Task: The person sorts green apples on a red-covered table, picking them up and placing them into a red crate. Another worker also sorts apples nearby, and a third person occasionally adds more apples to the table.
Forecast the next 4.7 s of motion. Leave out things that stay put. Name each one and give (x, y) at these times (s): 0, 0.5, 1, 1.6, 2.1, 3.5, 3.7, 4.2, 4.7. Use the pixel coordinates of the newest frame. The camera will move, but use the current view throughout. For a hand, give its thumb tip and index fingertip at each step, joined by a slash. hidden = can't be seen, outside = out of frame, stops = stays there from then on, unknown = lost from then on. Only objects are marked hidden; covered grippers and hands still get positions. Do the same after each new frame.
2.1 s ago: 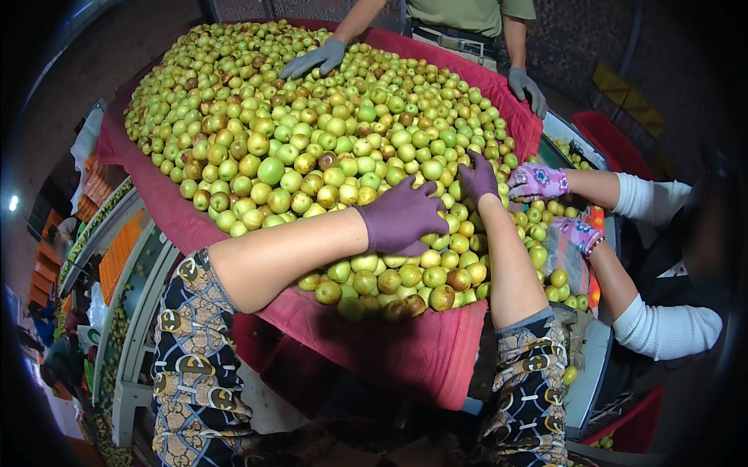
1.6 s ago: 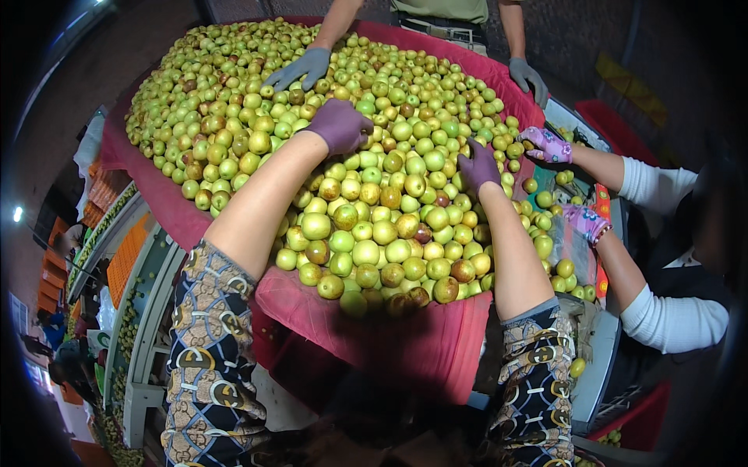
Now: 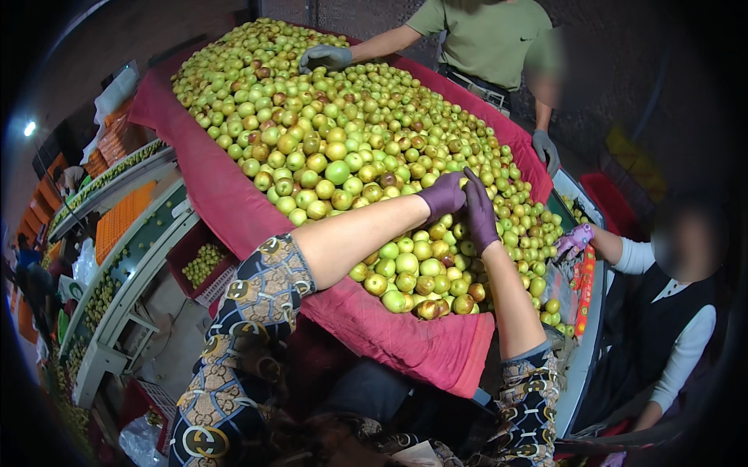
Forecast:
left hand: (467, 194)/(469, 183) (449, 235)/(455, 215) (444, 233)/(453, 213) (453, 257)/(464, 252) (435, 214)/(439, 211) (410, 176)/(412, 152) stops
right hand: (469, 183)/(465, 171) (444, 300)/(442, 297) outside (454, 261)/(455, 242) (469, 240)/(487, 220) (447, 232)/(451, 202) (437, 223)/(441, 194) (462, 197)/(471, 178) (483, 229)/(492, 211)

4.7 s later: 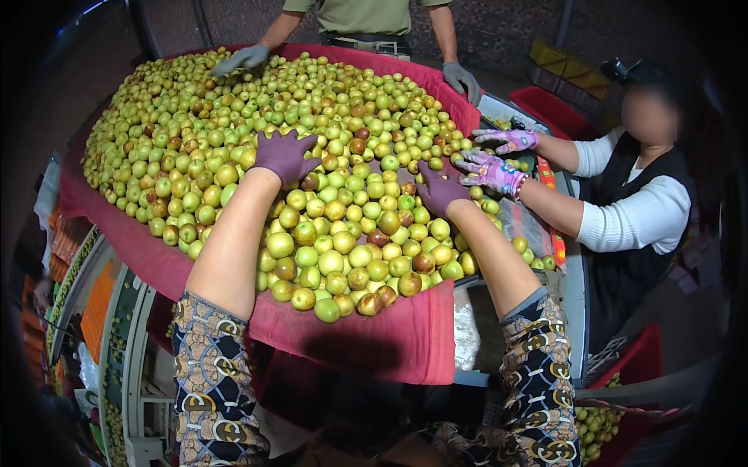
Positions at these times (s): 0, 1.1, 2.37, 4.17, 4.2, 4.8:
left hand: (319, 164)/(314, 138) (323, 163)/(318, 137) (351, 204)/(352, 171) (366, 155)/(382, 147) (372, 144)/(389, 138) (403, 156)/(399, 157)
right hand: (416, 186)/(420, 164) (362, 157)/(365, 138) (413, 168)/(412, 167) (422, 175)/(415, 155) (420, 175)/(413, 154) (430, 177)/(427, 157)

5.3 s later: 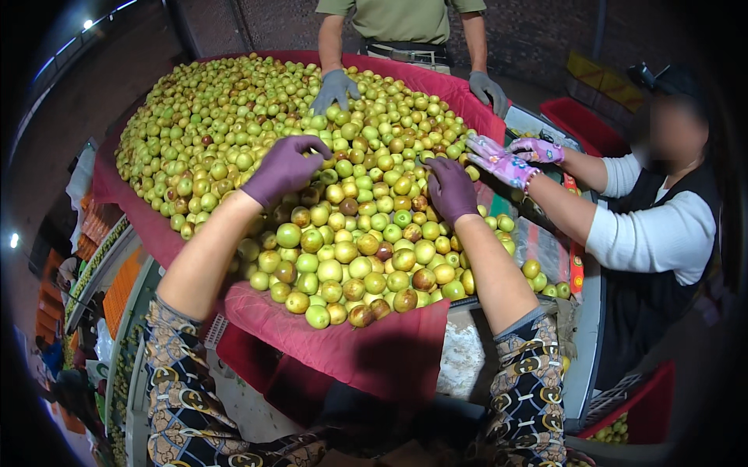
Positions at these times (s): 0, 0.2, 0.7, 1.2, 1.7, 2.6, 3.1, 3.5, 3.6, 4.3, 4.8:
left hand: (317, 158)/(324, 159) (341, 188)/(353, 168) (351, 197)/(357, 187) (366, 169)/(372, 130) (369, 247)/(385, 219) (385, 320)/(417, 307) (383, 287)/(409, 268) (378, 256)/(388, 243) (378, 256)/(387, 243) (379, 252)/(379, 228) (378, 250)/(386, 218)
right hand: (430, 176)/(427, 161) (405, 192)/(401, 175) (380, 154)/(379, 153) (366, 148)/(346, 160) (549, 455)/(517, 442) (487, 204)/(485, 197) (441, 227)/(445, 212) (444, 203)/(444, 179) (434, 202)/(436, 184) (404, 303)/(400, 314) outside

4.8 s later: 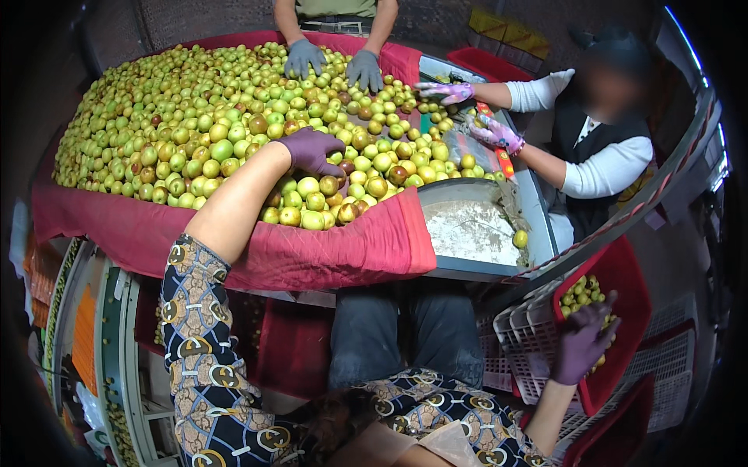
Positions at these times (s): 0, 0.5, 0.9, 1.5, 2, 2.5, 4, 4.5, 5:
left hand: (340, 176)/(340, 151) (333, 177)/(339, 150) (314, 168)/(322, 147) (307, 160)/(318, 133) (299, 143)/(293, 115) (317, 162)/(324, 128) (287, 152)/(278, 126) (295, 160)/(299, 137) (294, 156)/(297, 131)
right hand: (621, 318)/(613, 291) (381, 194)/(379, 162) (361, 182)/(351, 142) (358, 148)/(365, 123) (362, 145)/(368, 127) (333, 159)/(326, 126) (333, 108)/(327, 98) (297, 126)/(293, 117) (363, 290)/(352, 265)

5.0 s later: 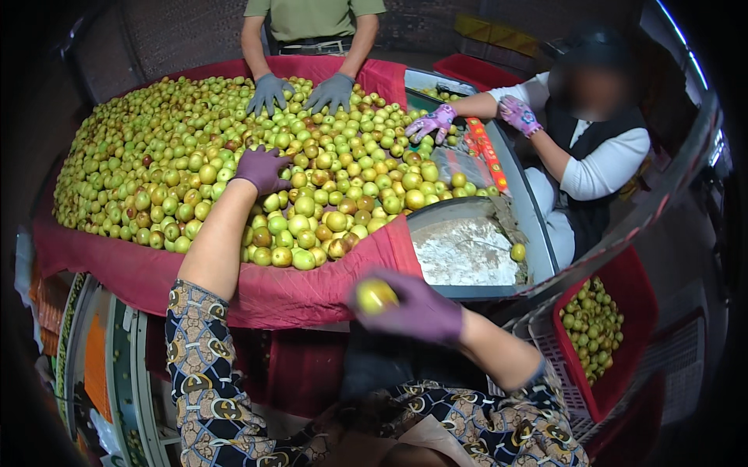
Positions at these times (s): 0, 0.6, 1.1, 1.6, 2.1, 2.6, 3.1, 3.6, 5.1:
right hand: (357, 325)/(346, 301) (564, 355)/(533, 343) (362, 151)/(354, 144) (347, 173)/(343, 161) (340, 289)/(351, 271) (625, 322)/(616, 299) (371, 272)/(355, 257) (325, 206)/(311, 169) (354, 122)/(353, 116)

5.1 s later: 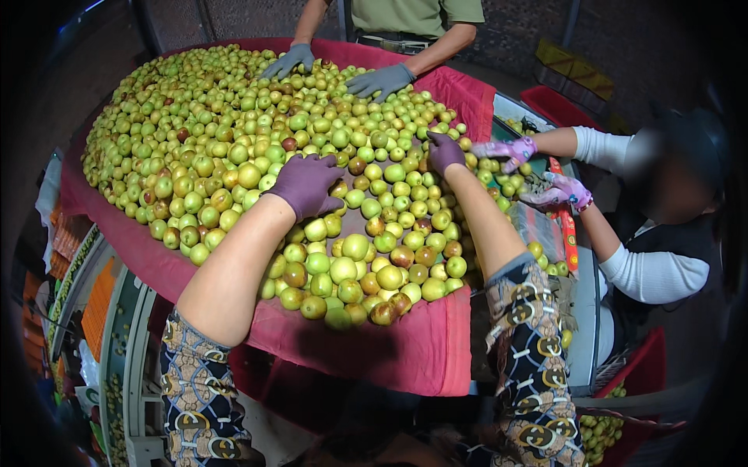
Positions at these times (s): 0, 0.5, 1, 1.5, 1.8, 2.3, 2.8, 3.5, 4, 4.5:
pale yellow-green apple: hidden hidden (392, 164) (391, 156) (391, 166) (392, 201) (525, 320) (633, 439) hidden hidden
right hand: (424, 142)/(424, 134) (417, 156)/(408, 140) (391, 179)/(384, 156) (389, 153)/(383, 150) (398, 154)/(374, 160) (386, 173)/(377, 178) (353, 221)/(364, 223) (643, 439)/(641, 409) (399, 359)/(388, 323) (377, 234)/(371, 195)

